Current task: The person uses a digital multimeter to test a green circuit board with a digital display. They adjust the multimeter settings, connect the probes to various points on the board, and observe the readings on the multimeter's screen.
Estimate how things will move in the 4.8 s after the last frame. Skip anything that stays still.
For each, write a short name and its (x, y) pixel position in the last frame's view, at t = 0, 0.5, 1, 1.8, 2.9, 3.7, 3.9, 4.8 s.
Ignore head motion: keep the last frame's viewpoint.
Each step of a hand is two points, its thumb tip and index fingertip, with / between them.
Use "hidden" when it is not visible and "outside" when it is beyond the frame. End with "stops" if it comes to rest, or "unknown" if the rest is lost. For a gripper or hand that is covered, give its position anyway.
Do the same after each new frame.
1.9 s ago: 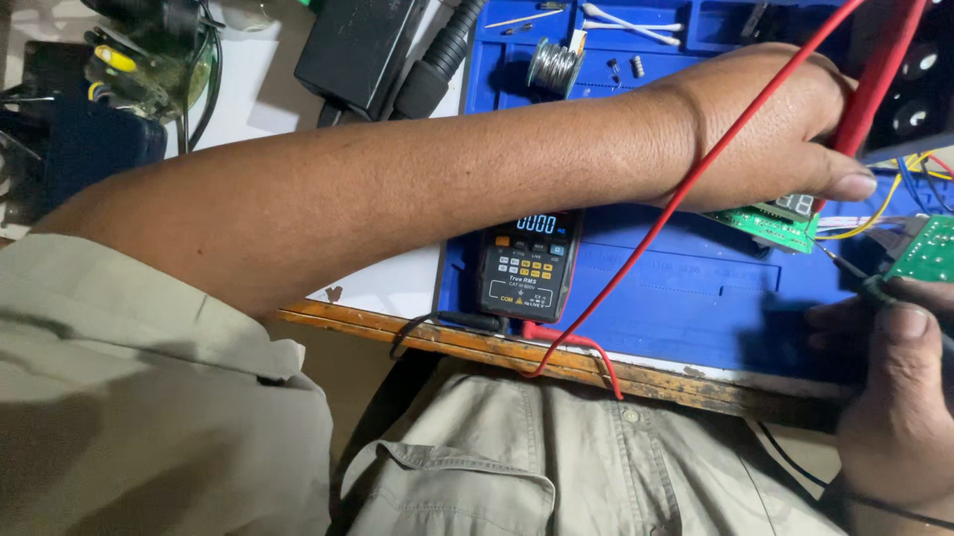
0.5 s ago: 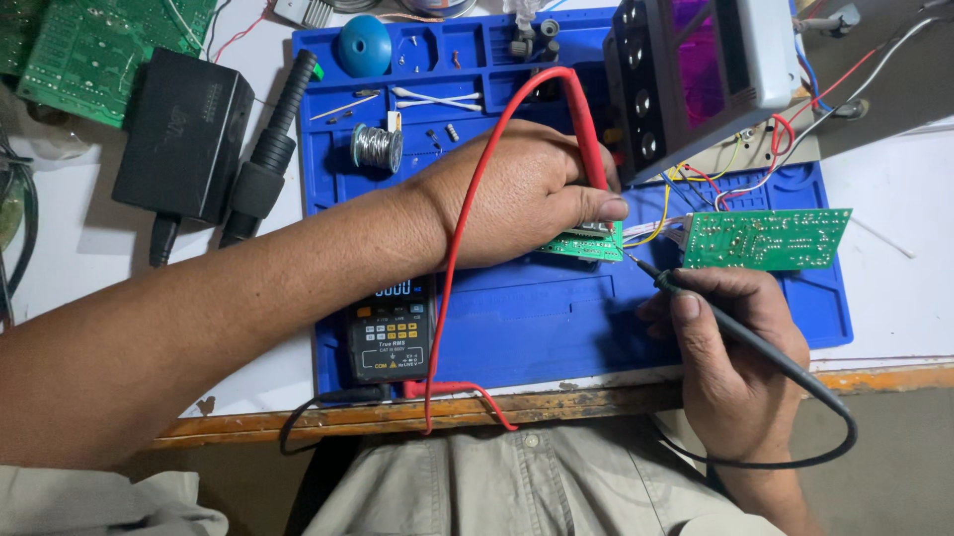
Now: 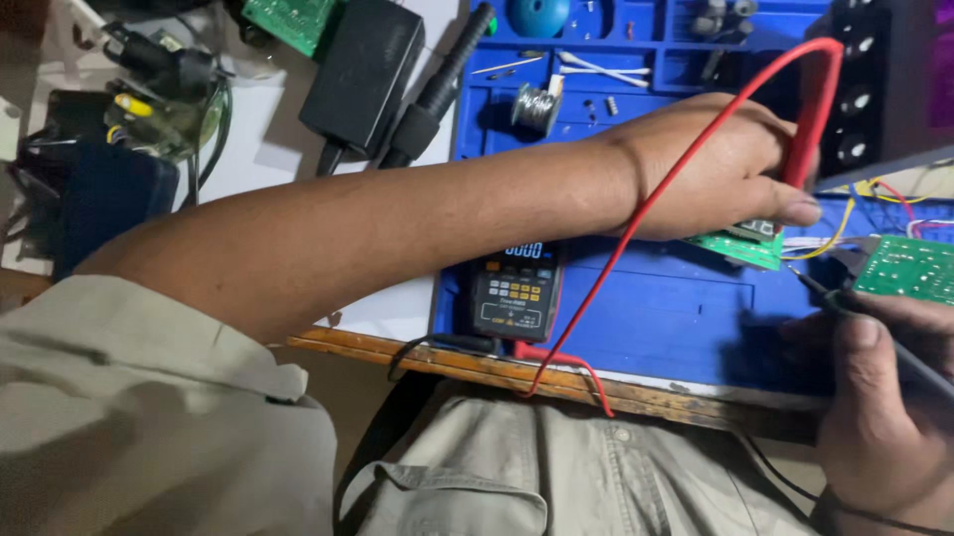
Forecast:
red multimeter probe: (806, 137) (805, 127) (800, 132) (705, 337) (822, 354) (807, 370) (808, 371) (796, 350)
black multimeter probe: (879, 331) (860, 304) (852, 308) outside outside outside outside outside
green circuit board with solder side showing: (912, 271) (912, 271) (912, 271) (912, 271) (912, 271) (916, 284) (923, 283) (949, 271)
left hand: (823, 225)/(778, 223) (821, 221)/(769, 204) (825, 226)/(764, 207) (818, 372)/(836, 332) (873, 330)/(900, 244) (852, 359)/(901, 286) (848, 365)/(900, 299) (846, 350)/(880, 265)
right hand: (863, 324)/(863, 308) (867, 323)/(848, 296) (868, 321)/(843, 302) outside outside outside outside outside

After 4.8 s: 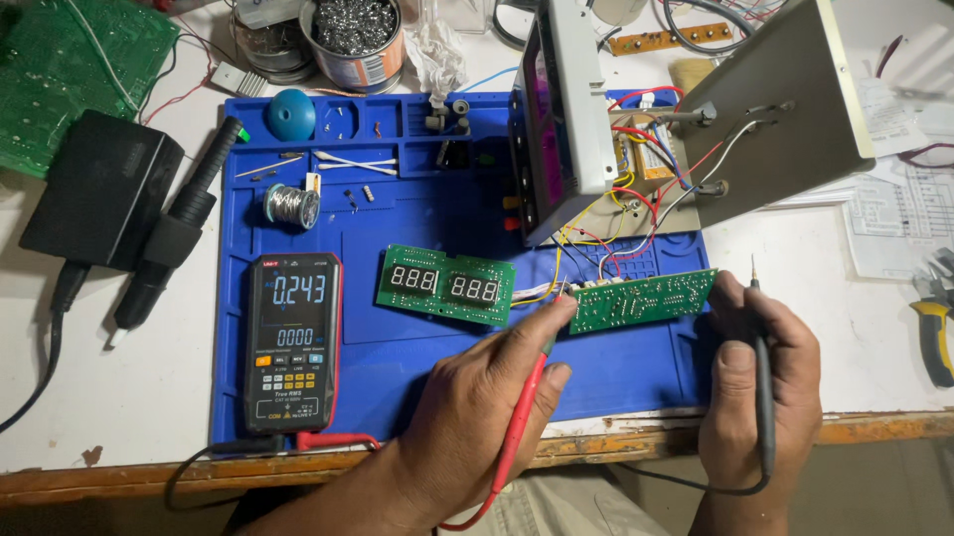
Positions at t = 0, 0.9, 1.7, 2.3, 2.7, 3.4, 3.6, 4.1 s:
red multimeter probe: (526, 395) (517, 329) (517, 332) (513, 335) (543, 317) (545, 319) (546, 320) (525, 339)
black multimeter probe: (762, 372) (665, 377) (664, 375) (659, 372) (668, 346) (671, 350) (673, 352) (666, 373)
left hand: (565, 385)/(566, 312) (569, 322)/(578, 288) (570, 324)/(576, 292) (567, 326)/(570, 292) (585, 322)/(584, 288) (587, 323)/(587, 291) (588, 323)/(587, 290) (581, 331)/(583, 295)
right hand: (736, 360)/(754, 306) (643, 379)/(655, 347) (641, 372)/(654, 343) (636, 369)/(648, 340) (657, 349)/(656, 325) (658, 348)/(662, 327) (658, 353)/(667, 328) (643, 369)/(655, 341)

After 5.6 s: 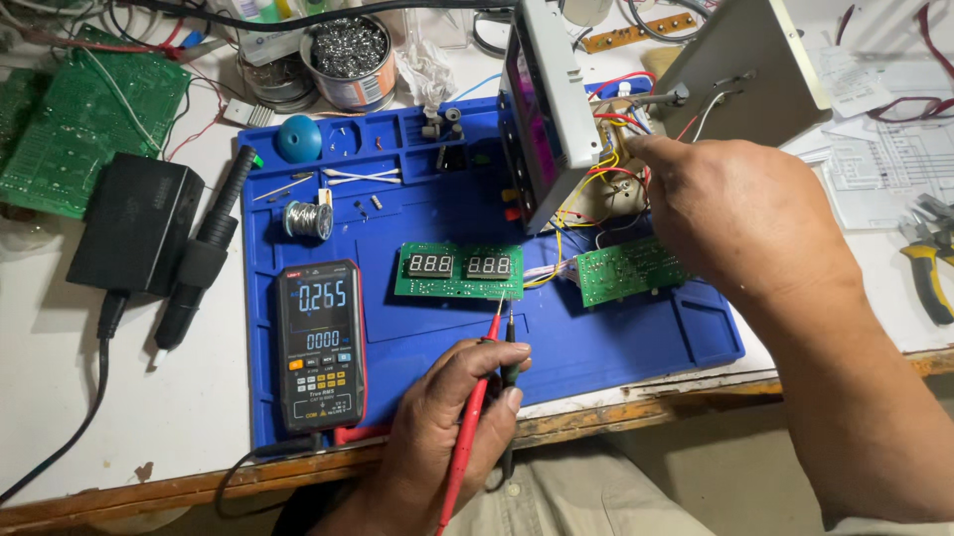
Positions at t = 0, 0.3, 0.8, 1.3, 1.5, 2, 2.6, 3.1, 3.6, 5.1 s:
red multimeter probe: (473, 409) (464, 408) (492, 401) (563, 413) (550, 419) (512, 410) (507, 420) (502, 430) (503, 424) (506, 422)
black multimeter probe: (508, 390) (508, 396) (552, 379) (599, 374) (615, 370) (620, 367) (662, 371) (663, 362) (702, 366) (771, 204)
left hand: (516, 407)/(527, 364) (509, 406)/(520, 362) (544, 396)/(544, 331) (619, 428)/(599, 324) (595, 438)/(593, 340) (553, 412)/(566, 349) (551, 428)/(563, 363) (547, 438)/(560, 372) (547, 430)/(563, 367) (548, 426)/(566, 366)
right hand: (678, 190)/(642, 163) (677, 199)/(626, 163) (587, 418)/(554, 370) (593, 421)/(593, 360) (614, 412)/(614, 359) (631, 390)/(610, 373) (637, 403)/(645, 361) (681, 414)/(639, 341) (697, 380)/(698, 350) (740, 210)/(755, 187)

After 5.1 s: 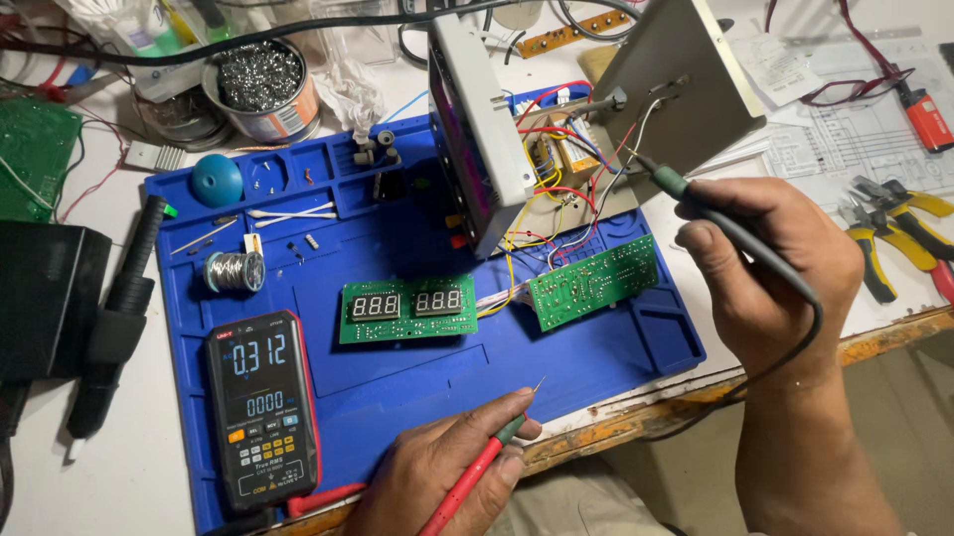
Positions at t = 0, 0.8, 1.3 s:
red multimeter probe: (474, 473) (486, 442) (484, 446)
black multimeter probe: (718, 220) (700, 215) (694, 214)
left hand: (518, 474)/(531, 403) (510, 451)/(531, 395) (513, 454)/(530, 396)
right hand: (689, 229)/(701, 202) (672, 222)/(677, 198) (670, 222)/(674, 198)

